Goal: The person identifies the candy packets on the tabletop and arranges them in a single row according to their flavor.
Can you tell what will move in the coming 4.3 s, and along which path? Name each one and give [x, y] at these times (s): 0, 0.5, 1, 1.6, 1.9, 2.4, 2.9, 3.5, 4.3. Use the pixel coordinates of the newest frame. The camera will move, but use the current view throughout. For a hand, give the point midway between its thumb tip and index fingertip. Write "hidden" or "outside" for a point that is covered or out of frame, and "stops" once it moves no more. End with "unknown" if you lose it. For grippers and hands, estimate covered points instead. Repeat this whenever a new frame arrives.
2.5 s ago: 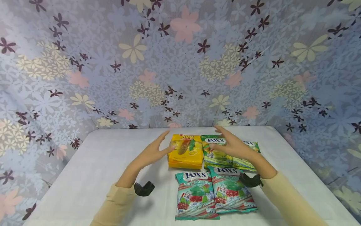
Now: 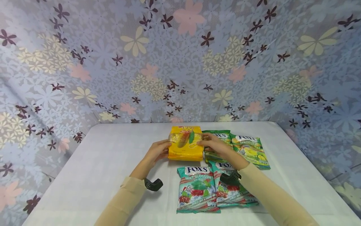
yellow Lot 100 mango candy packet: [186, 143] [184, 144] [175, 147] [156, 146] [148, 144] [137, 142] [133, 141] [133, 141] [136, 141]
left hand: [175, 141] [173, 143] [164, 145] [145, 144] [137, 143] [127, 140] [122, 139] [123, 140] [133, 131]
right hand: [203, 138] [203, 139] [195, 142] [176, 142] [167, 139] [157, 138] [152, 138] [153, 137] [163, 137]

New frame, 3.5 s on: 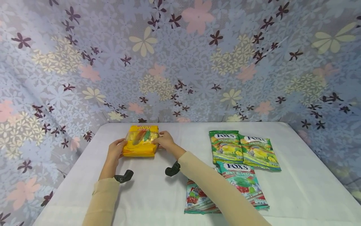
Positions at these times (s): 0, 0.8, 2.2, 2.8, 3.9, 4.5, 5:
teal Fox's Mint Blossom packet: [202, 193] [202, 193] [202, 193] [202, 193] [204, 191] [199, 181] [198, 165]
left hand: [131, 139] [141, 131] [188, 175] [189, 178] [191, 179] [188, 169] [188, 156]
right hand: [160, 137] [170, 137] [219, 169] [224, 179] [221, 180] [216, 169] [215, 158]

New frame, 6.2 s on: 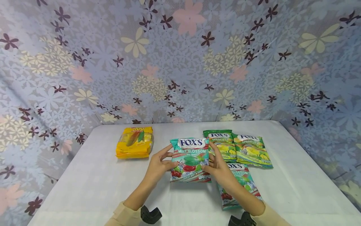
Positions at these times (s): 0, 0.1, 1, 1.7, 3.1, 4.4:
teal Fox's Mint Blossom packet: [190, 160] [190, 160] [178, 149] [172, 142] [169, 141] [165, 141]
left hand: [180, 153] [180, 153] [171, 145] [164, 138] [167, 133] [205, 167]
right hand: [209, 151] [209, 151] [195, 142] [186, 137] [181, 136] [223, 150]

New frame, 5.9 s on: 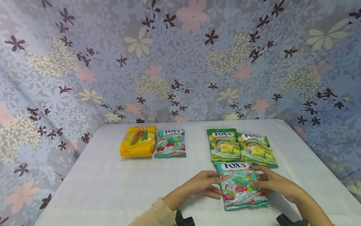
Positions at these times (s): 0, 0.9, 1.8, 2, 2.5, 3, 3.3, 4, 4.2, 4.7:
teal Fox's Mint Blossom packet: [241, 185] [217, 170] [202, 157] [202, 157] [202, 157] [202, 157] [202, 157] [199, 145] [197, 141] [196, 140]
left hand: [225, 177] [207, 162] [192, 150] [192, 151] [192, 151] [192, 150] [192, 150] [192, 139] [191, 136] [190, 137]
right hand: [255, 173] [233, 163] [220, 150] [220, 150] [220, 150] [219, 151] [220, 151] [217, 139] [214, 136] [212, 136]

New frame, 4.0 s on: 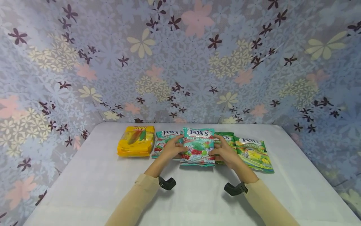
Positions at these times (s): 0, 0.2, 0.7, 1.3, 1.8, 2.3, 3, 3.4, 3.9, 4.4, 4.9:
teal Fox's Mint Blossom packet: [198, 147] [196, 141] [195, 140] [197, 147] [201, 149] [198, 139] stops
green Fox's Spring Tea packet: [226, 142] [226, 142] [226, 142] [226, 142] [226, 142] [226, 142] [226, 149] [228, 150] [229, 150] [227, 148] [219, 147]
left hand: [191, 141] [190, 138] [188, 138] [187, 142] [192, 139] [214, 140] [215, 138] [219, 140] [218, 139] [212, 142] [205, 141]
right hand: [215, 142] [213, 138] [210, 138] [208, 140] [219, 140] [234, 138] [240, 142] [241, 143] [243, 144] [238, 140] [231, 140]

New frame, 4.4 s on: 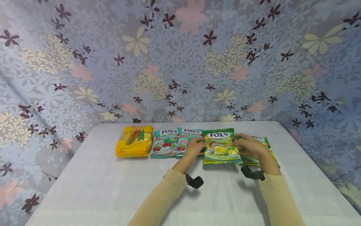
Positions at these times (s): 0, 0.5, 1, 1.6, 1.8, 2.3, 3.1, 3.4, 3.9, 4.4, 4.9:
green Fox's Spring Tea packet: [221, 147] [213, 146] [208, 145] [206, 145] [206, 145] [206, 146] [209, 146] [210, 146] [221, 145] [220, 141] [219, 142]
left hand: [210, 140] [202, 139] [197, 138] [195, 136] [195, 137] [196, 137] [197, 138] [199, 140] [210, 140] stops
right hand: [236, 138] [229, 138] [225, 138] [225, 137] [224, 136] [224, 137] [226, 139] [227, 139] [235, 138] stops

